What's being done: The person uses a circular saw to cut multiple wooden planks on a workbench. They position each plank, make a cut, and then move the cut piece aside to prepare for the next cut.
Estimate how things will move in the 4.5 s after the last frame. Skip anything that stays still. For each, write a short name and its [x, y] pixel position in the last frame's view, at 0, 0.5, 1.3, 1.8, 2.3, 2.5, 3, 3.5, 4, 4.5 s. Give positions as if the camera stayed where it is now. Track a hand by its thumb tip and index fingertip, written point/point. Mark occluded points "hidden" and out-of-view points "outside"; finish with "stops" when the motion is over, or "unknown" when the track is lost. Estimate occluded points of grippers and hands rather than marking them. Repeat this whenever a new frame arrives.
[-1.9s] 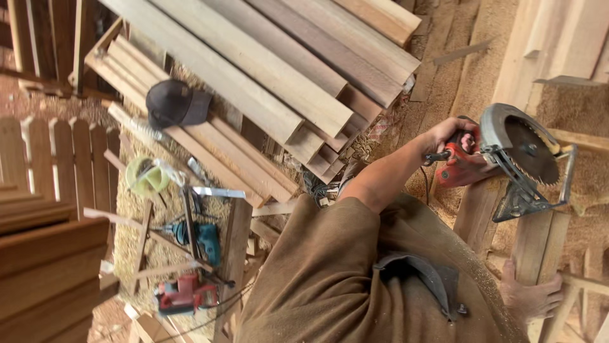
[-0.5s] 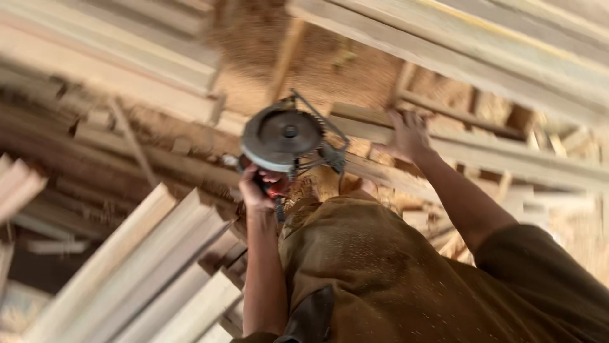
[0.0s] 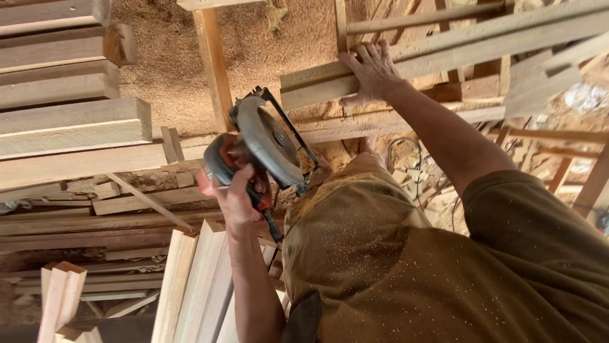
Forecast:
red and grey circular saw: [257, 154] [299, 143] [319, 127] [317, 126] [314, 124] [312, 123] [314, 121] [310, 118] [315, 114] [309, 108]
pair of long pale wooden planks: [452, 48] [438, 63] [427, 65] [423, 65] [423, 66] [423, 64] [424, 65] [428, 64] [432, 64] [435, 64]
left hand: [248, 170]/[234, 145] [301, 156]/[286, 131] [291, 128]/[302, 118] [290, 126]/[302, 118] [285, 122]/[298, 118] [283, 123]/[288, 106] [284, 120]/[299, 119] [282, 116]/[284, 98] [285, 110]/[301, 110] [277, 106]/[290, 103]
right hand: [344, 109]/[338, 57] [330, 105]/[333, 77] [336, 99]/[341, 74] [335, 101]/[340, 77] [333, 101]/[338, 76] [335, 101]/[340, 76] [335, 102]/[339, 78] stops

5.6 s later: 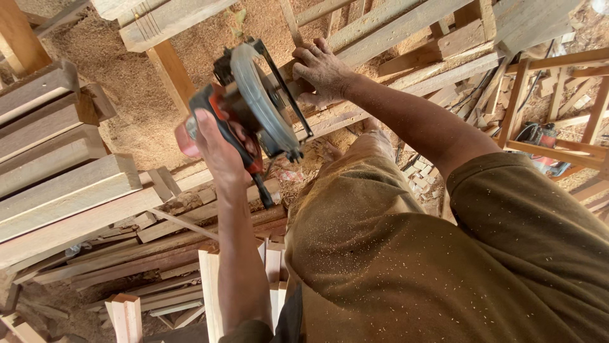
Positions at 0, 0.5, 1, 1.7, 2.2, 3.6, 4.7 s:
red and grey circular saw: [245, 110] [260, 141] [238, 112] [196, 203] [214, 211] [501, 122] [507, 108]
pair of long pale wooden planks: [404, 14] [398, 26] [407, 22] [395, 16] [299, 67] [345, 91] [355, 92]
left hand: [198, 113]/[226, 112] [219, 155]/[230, 129] [187, 111]/[218, 111] [153, 226]/[171, 191] [176, 236]/[194, 205] [485, 117]/[479, 120] [491, 106]/[481, 114]
right hand: [303, 98]/[298, 73] [302, 104]/[299, 77] [302, 107]/[300, 82] [344, 72]/[326, 20] [258, 69]/[255, 24] [478, 84]/[482, 61] [478, 85]/[483, 60]

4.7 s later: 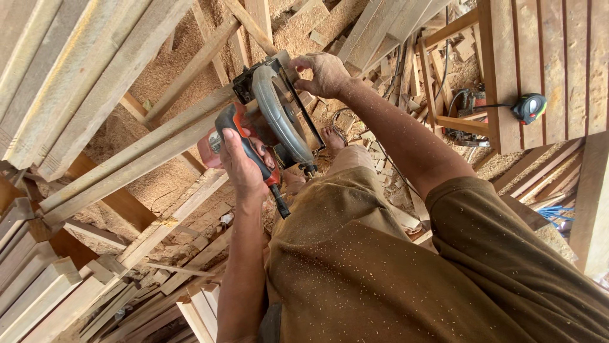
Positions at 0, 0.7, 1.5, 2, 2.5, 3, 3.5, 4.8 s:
red and grey circular saw: [262, 122] [259, 115] [253, 105] [248, 97] [246, 89] [238, 77] [233, 73] [217, 74]
pair of long pale wooden planks: [171, 143] [168, 137] [166, 134] [164, 132] [162, 130] [159, 131] [160, 136] [154, 137]
left hand: [225, 133]/[247, 134] [220, 124]/[242, 126] [214, 115]/[238, 115] [207, 104]/[232, 108] [201, 94]/[227, 100] [190, 76]/[217, 84] [183, 64]/[212, 77] [163, 68]/[194, 77]

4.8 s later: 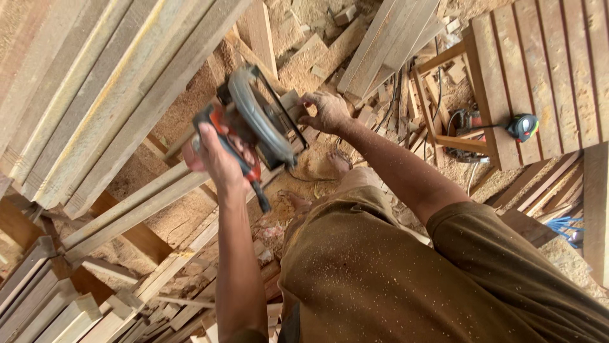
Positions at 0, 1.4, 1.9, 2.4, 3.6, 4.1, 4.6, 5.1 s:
red and grey circular saw: [245, 126] [149, 334] outside [186, 337] outside [129, 315] [121, 300] [117, 296]
pair of long pale wooden planks: [183, 178] [155, 173] [156, 143] hidden [221, 151] [221, 160] [219, 166] [217, 168]
left hand: [202, 126]/[225, 129] outside outside outside outside [99, 336]/[118, 307] [88, 319]/[110, 291] [85, 317]/[111, 290]
right hand: [300, 123]/[300, 104] [114, 201]/[145, 184] [82, 138]/[110, 118] unknown

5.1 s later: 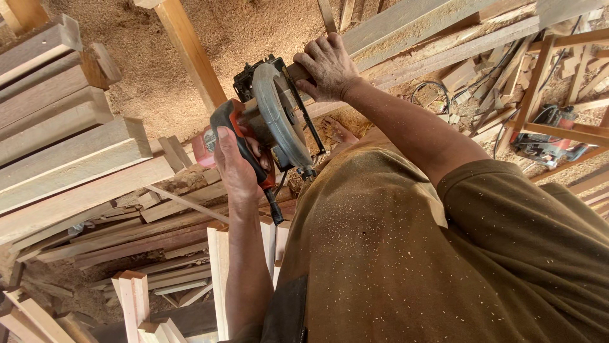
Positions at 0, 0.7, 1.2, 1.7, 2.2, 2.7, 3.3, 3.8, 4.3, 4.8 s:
red and grey circular saw: [257, 124] [253, 119] [249, 115] [247, 109] [242, 99] [238, 88] [235, 92] [250, 125] [227, 93] [221, 111]
pair of long pale wooden planks: [414, 17] [412, 18] [411, 18] [414, 18] [416, 15] [415, 17] [418, 14] [419, 12] [419, 14] outside
left hand: [219, 131]/[240, 115] [213, 123]/[237, 112] [210, 120]/[237, 119] [203, 112]/[223, 98] [196, 101]/[225, 93] [189, 86]/[219, 93] [186, 94]/[216, 95] [206, 130]/[217, 105] [175, 87]/[202, 84] [169, 117]/[203, 98]
right hand: [298, 84]/[298, 55] [296, 85]/[297, 57] [297, 85]/[297, 58] [297, 85]/[296, 57] [298, 85]/[298, 56] [298, 83]/[297, 58] [298, 83]/[297, 57] [295, 84]/[295, 56] [296, 85]/[295, 60] [339, 88]/[322, 32]

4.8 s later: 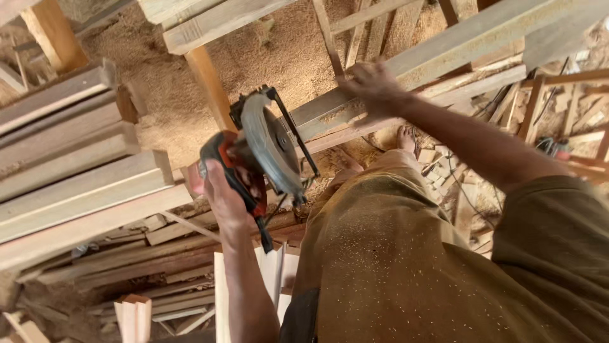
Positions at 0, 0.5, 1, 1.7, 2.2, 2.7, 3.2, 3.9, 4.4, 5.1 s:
red and grey circular saw: [249, 152] [237, 197] [296, 181] [485, 112] [533, 92] [539, 90] [540, 84] [544, 73] [547, 63] [555, 45]
pair of long pale wooden planks: [438, 55] [386, 52] [336, 64] [350, 75] [374, 85] [376, 82] [377, 80] [378, 79] [371, 77] [372, 77]
left hand: [206, 160]/[234, 141] [201, 221]/[214, 189] [259, 200]/[262, 169] [467, 104]/[468, 105] [520, 82]/[509, 92] [526, 75]/[513, 91] [531, 67]/[513, 84] [535, 54]/[517, 74] [537, 45]/[520, 65] [551, 13]/[529, 40]
right hand: [350, 127]/[335, 79] [308, 87]/[299, 47] [537, 14]/outside [508, 65]/[511, 47] [499, 74]/[503, 51] stops

